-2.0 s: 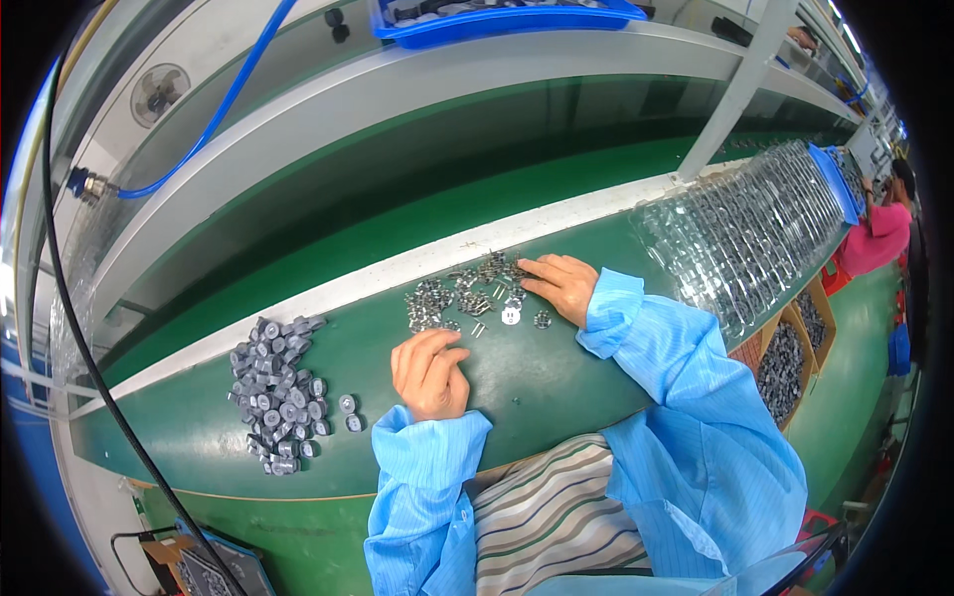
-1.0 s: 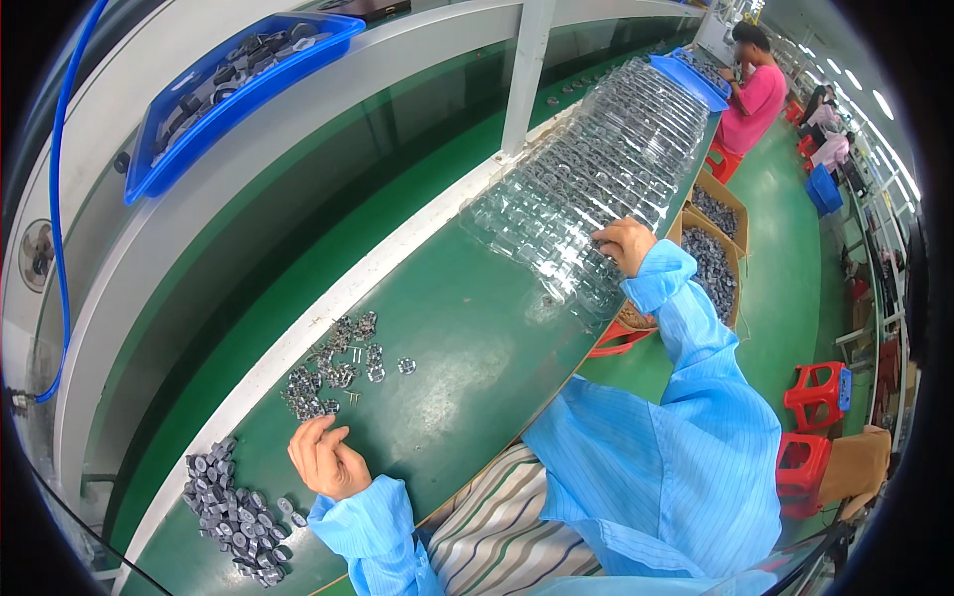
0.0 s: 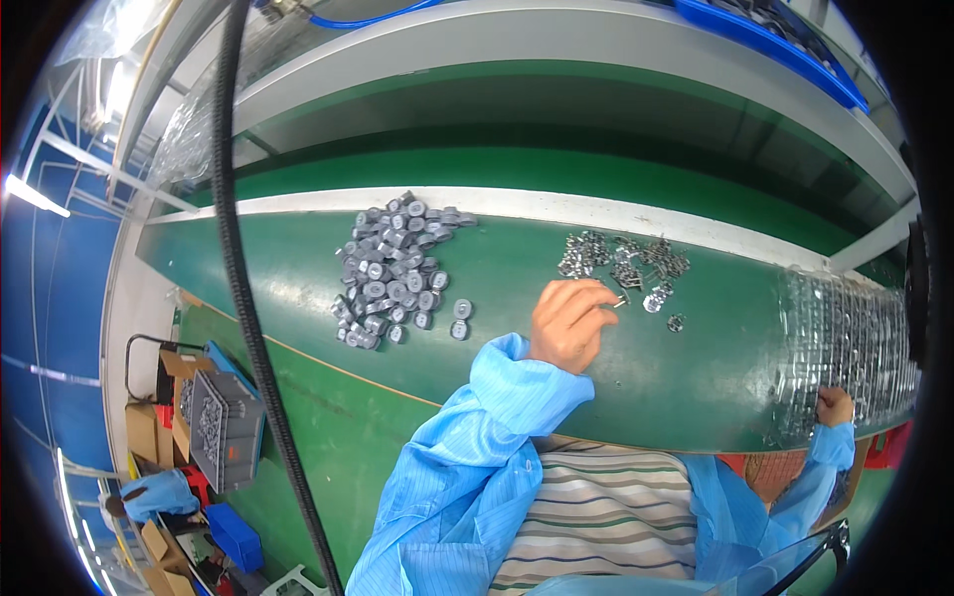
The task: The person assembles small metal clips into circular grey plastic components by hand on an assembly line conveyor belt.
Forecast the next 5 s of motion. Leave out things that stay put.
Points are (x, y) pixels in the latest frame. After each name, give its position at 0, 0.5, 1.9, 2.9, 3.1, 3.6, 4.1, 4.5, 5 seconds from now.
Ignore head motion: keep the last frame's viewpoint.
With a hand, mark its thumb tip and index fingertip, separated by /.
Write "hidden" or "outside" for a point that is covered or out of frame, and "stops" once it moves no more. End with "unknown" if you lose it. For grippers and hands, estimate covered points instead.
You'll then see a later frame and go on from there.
left hand: (595, 317)/(604, 320) (573, 303)/(589, 314) (543, 308)/(564, 311) (566, 308)/(582, 315) (565, 305)/(581, 315) (539, 306)/(553, 313) (482, 355)/(494, 358) (386, 305)/(346, 289) (434, 213)/(416, 197)
right hand: (820, 399)/(821, 388) (792, 366)/(792, 343) (809, 418)/(818, 403) (816, 419)/(818, 404) (818, 394)/(821, 376) (634, 355)/(621, 333) (663, 325)/(655, 306) (650, 207)/(630, 199) (610, 263)/(584, 231)

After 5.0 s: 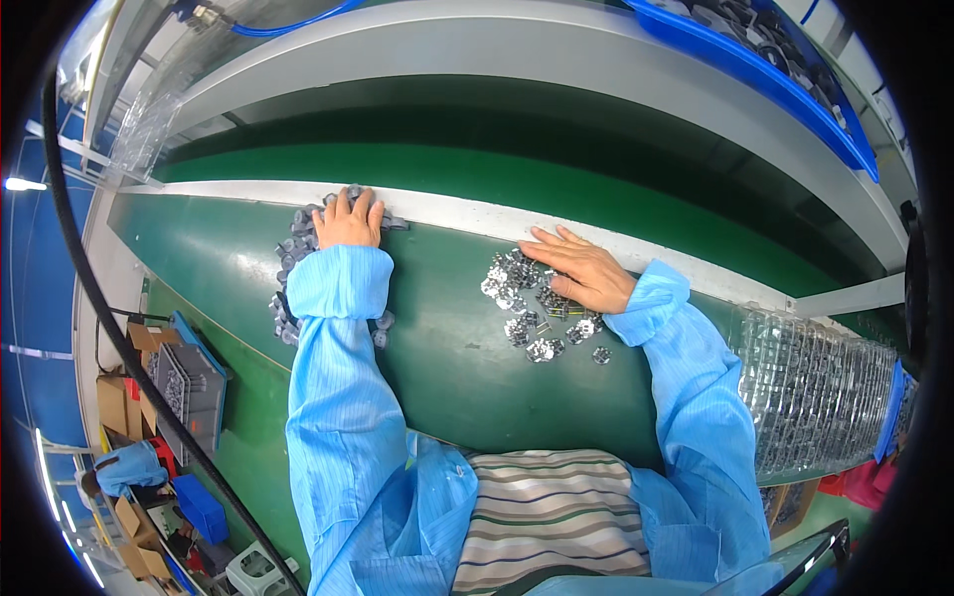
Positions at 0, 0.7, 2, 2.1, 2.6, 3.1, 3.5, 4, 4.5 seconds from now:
grey round plastic cap: hidden hidden (465, 247) (467, 245) (470, 261) (473, 271) (467, 272) (579, 175) (621, 215)
small metal clip: hidden hidden (525, 265) (511, 245) (468, 256) (472, 270) (470, 271) (579, 173) (621, 211)
grey round plastic cap: hidden hidden (469, 271) (461, 260) (464, 272) (466, 277) (463, 269) (459, 259) (455, 249)
grey round plastic cap: hidden hidden hidden hidden (484, 284) hidden hidden hidden (452, 253)
left hand: (384, 206)/(368, 187) (435, 220)/(428, 193) (471, 243)/(484, 221) (483, 257)/(488, 224) (512, 278)/(500, 235) (497, 281)/(500, 252) (491, 275)/(498, 251) (428, 235)/(426, 221) (468, 256)/(470, 227)
right hand: (550, 282)/(529, 243) (531, 310)/(485, 275) (541, 261)/(540, 257) (533, 243)/(535, 237) (501, 249)/(504, 242) (508, 265)/(509, 255) (505, 266)/(509, 258) (594, 168)/(593, 159) (510, 283)/(514, 277)

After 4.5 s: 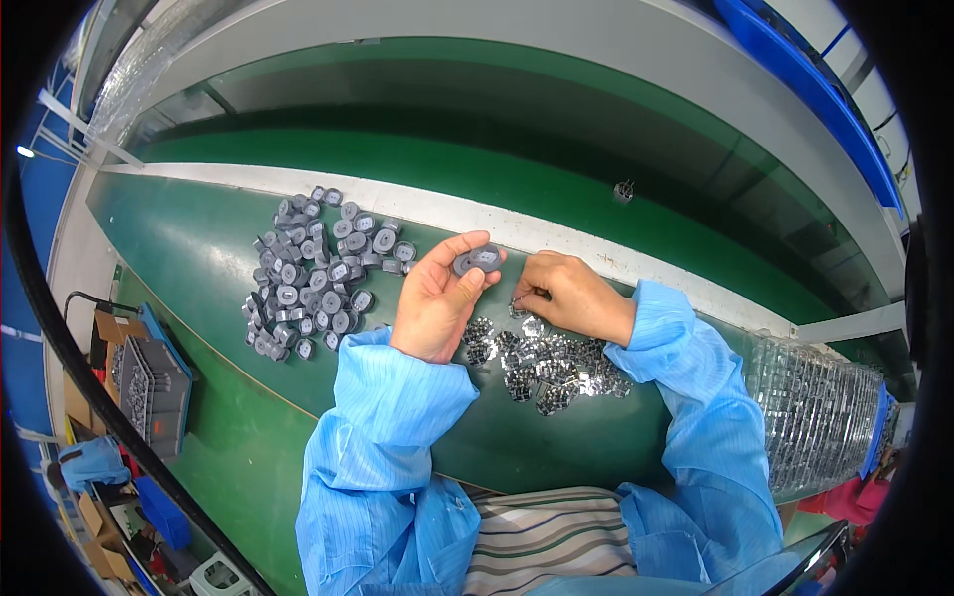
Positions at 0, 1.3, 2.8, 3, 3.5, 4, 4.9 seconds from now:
grey round plastic cap: (484, 259) (600, 207) (671, 256) stops
small metal clip: (517, 305) (597, 204) (672, 252) stops
grey round plastic cap: (464, 265) (499, 273) (507, 289) (539, 311) (536, 319) (593, 217) (636, 238)
small metal clip: hidden hidden (545, 298) (547, 308) (535, 308) (587, 208) (623, 220)
grey round plastic cap: hidden hidden (413, 269) (413, 269) (413, 269) (419, 272) (465, 240)
left hand: (484, 269)/(485, 236) (480, 264)/(478, 248) (501, 274)/(504, 237) (508, 288)/(524, 261) (511, 295)/(530, 271) (417, 282)/(420, 250) (443, 235)/(457, 218)
right hand: (522, 303)/(525, 296) (596, 203)/(596, 194) (548, 279)/(552, 274) (543, 281)/(553, 274) (536, 289)/(546, 277) (588, 202)/(589, 196) (530, 334)/(521, 322)

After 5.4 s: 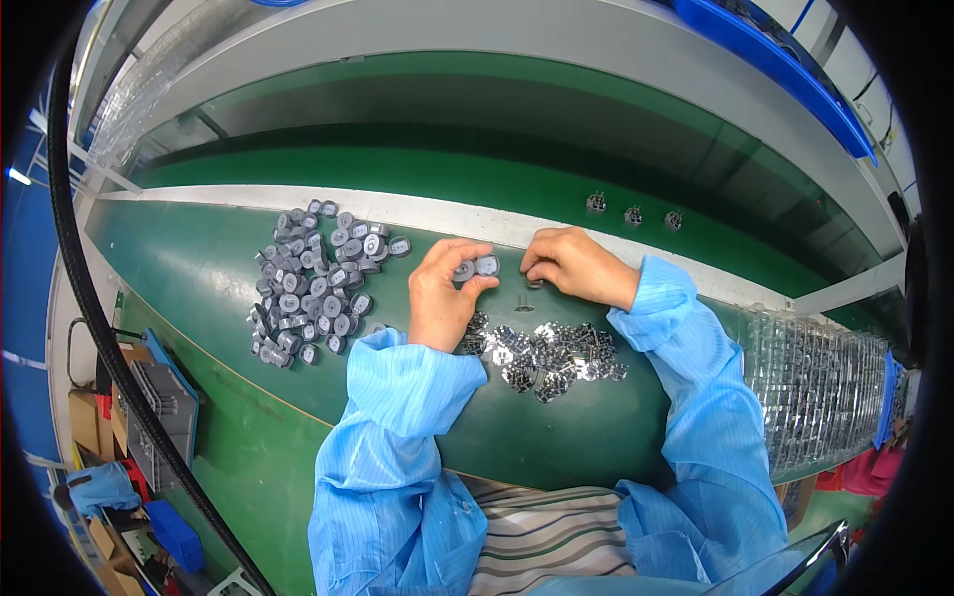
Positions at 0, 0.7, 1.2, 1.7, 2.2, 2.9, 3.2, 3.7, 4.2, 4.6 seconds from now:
grey round plastic cap: (486, 265) (503, 281) (512, 276) (570, 199) (595, 199) stops
small metal clip: (534, 282) (507, 283) (517, 271) (569, 196) (595, 196) stops
grey round plastic cap: (464, 271) (483, 282) (497, 285) (459, 254) (455, 252) (491, 261) (496, 265) (512, 262) (583, 198) (583, 198)
small metal clip: (523, 305) (523, 305) (523, 305) (523, 305) (519, 289) (511, 259) (507, 266) (513, 258) (583, 194) (583, 194)
left hand: (489, 279)/(486, 246) (514, 294)/(506, 264) (516, 286)/(512, 260) (455, 240)/(472, 233) (436, 238)/(468, 234) (494, 274)/(493, 242) (501, 280)/(503, 250) (490, 274)/(485, 241) (400, 264)/(400, 242) (465, 274)/(460, 252)
right hand: (528, 283)/(529, 266) (514, 281)/(521, 267) (514, 267)/(513, 252) (575, 190)/(580, 189) (521, 309)/(525, 299) (513, 255)/(514, 254) (514, 263)/(523, 253) (519, 250)/(514, 228) (521, 249)/(519, 234) (502, 310)/(494, 300)

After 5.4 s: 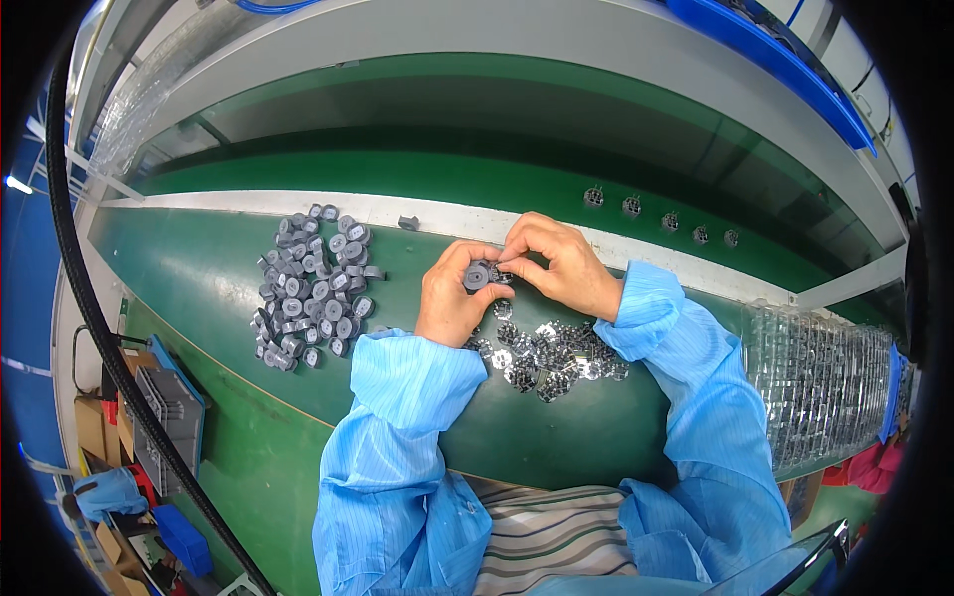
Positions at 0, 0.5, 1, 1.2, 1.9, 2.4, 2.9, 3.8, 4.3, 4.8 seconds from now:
grey round plastic cap: (490, 273) (507, 271) (599, 237) (635, 223) stops
small metal clip: (501, 274) (512, 268) (600, 234) (635, 220) stops
grey round plastic cap: (475, 277) (491, 282) (444, 253) (454, 256) (489, 259) (497, 254) (489, 262) (512, 262) (627, 211) (627, 211)
small metal clip: hidden hidden (502, 310) (500, 314) (503, 288) (503, 284) (503, 269) (513, 259) (627, 208) (627, 208)
grey round plastic cap: hidden hidden hidden (459, 273) (466, 267) (462, 268) (470, 268) (471, 269) (433, 237) (459, 252)
small metal clip: hidden hidden (472, 326) (472, 326) (472, 326) (472, 326) (472, 326) (472, 326) (472, 326) (511, 271)
left hand: (505, 290)/(494, 256) (507, 281)/(496, 255) (418, 233)/(448, 233) (430, 233)/(469, 240) (486, 262)/(495, 247) (487, 260)/(493, 254) (492, 270)/(500, 244) (489, 268)/(476, 250) (443, 244)/(436, 219) (472, 263)/(460, 231)
right hand: (506, 267)/(513, 259) (513, 260)/(504, 254) (543, 222)/(537, 207) (503, 320)/(493, 307) (502, 276)/(504, 274) (500, 277)/(500, 285) (506, 268)/(504, 272) (517, 247)/(510, 235) (517, 266)/(506, 252) (520, 273)/(515, 267)

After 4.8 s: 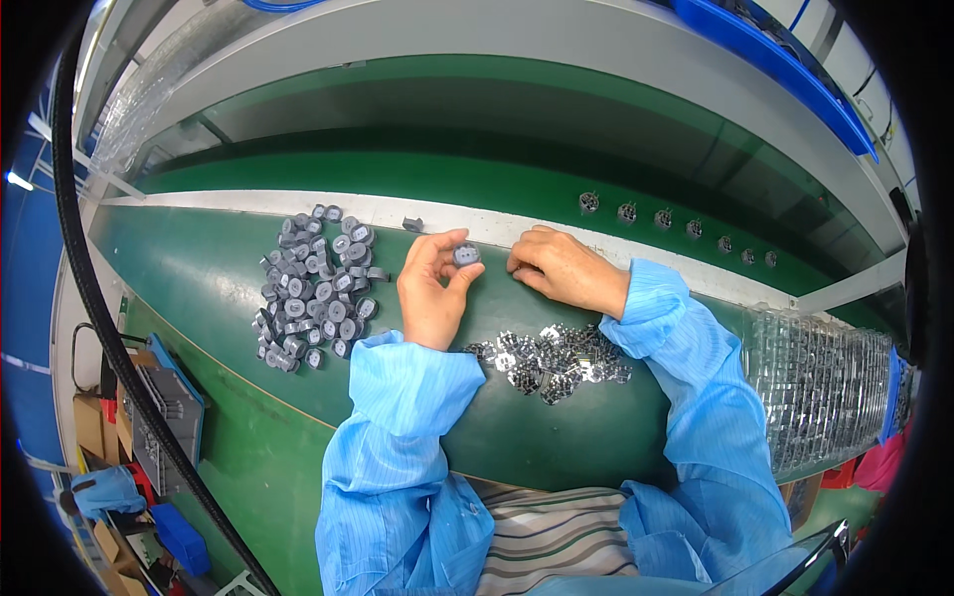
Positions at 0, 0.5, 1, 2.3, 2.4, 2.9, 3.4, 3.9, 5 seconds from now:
grey round plastic cap: (465, 255) (494, 271) (492, 268) (598, 203) stops
small metal clip: (516, 274) (504, 271) (502, 269) (598, 200) stops
grey round plastic cap: (413, 225) (413, 225) (413, 225) (426, 248) (426, 250) (447, 259) (479, 259) (508, 274) (594, 194)
small metal clip: hidden hidden (475, 354) (475, 354) (470, 351) (530, 288) (530, 281) (516, 273) (594, 190)
left hand: (477, 266)/(465, 234) (498, 284)/(491, 254) (473, 252)/(506, 258) (420, 255)/(426, 250) (421, 258)/(428, 248) (447, 269)/(447, 238) (491, 268)/(477, 239) (516, 288)/(507, 256) (425, 253)/(428, 230)
right hand: (524, 276)/(520, 270) (504, 261)/(510, 258) (507, 255)/(509, 252) (481, 355)/(478, 332) (474, 361)/(472, 339) (530, 285)/(529, 274) (545, 274)/(547, 267) (523, 267)/(530, 261) (535, 276)/(527, 262)

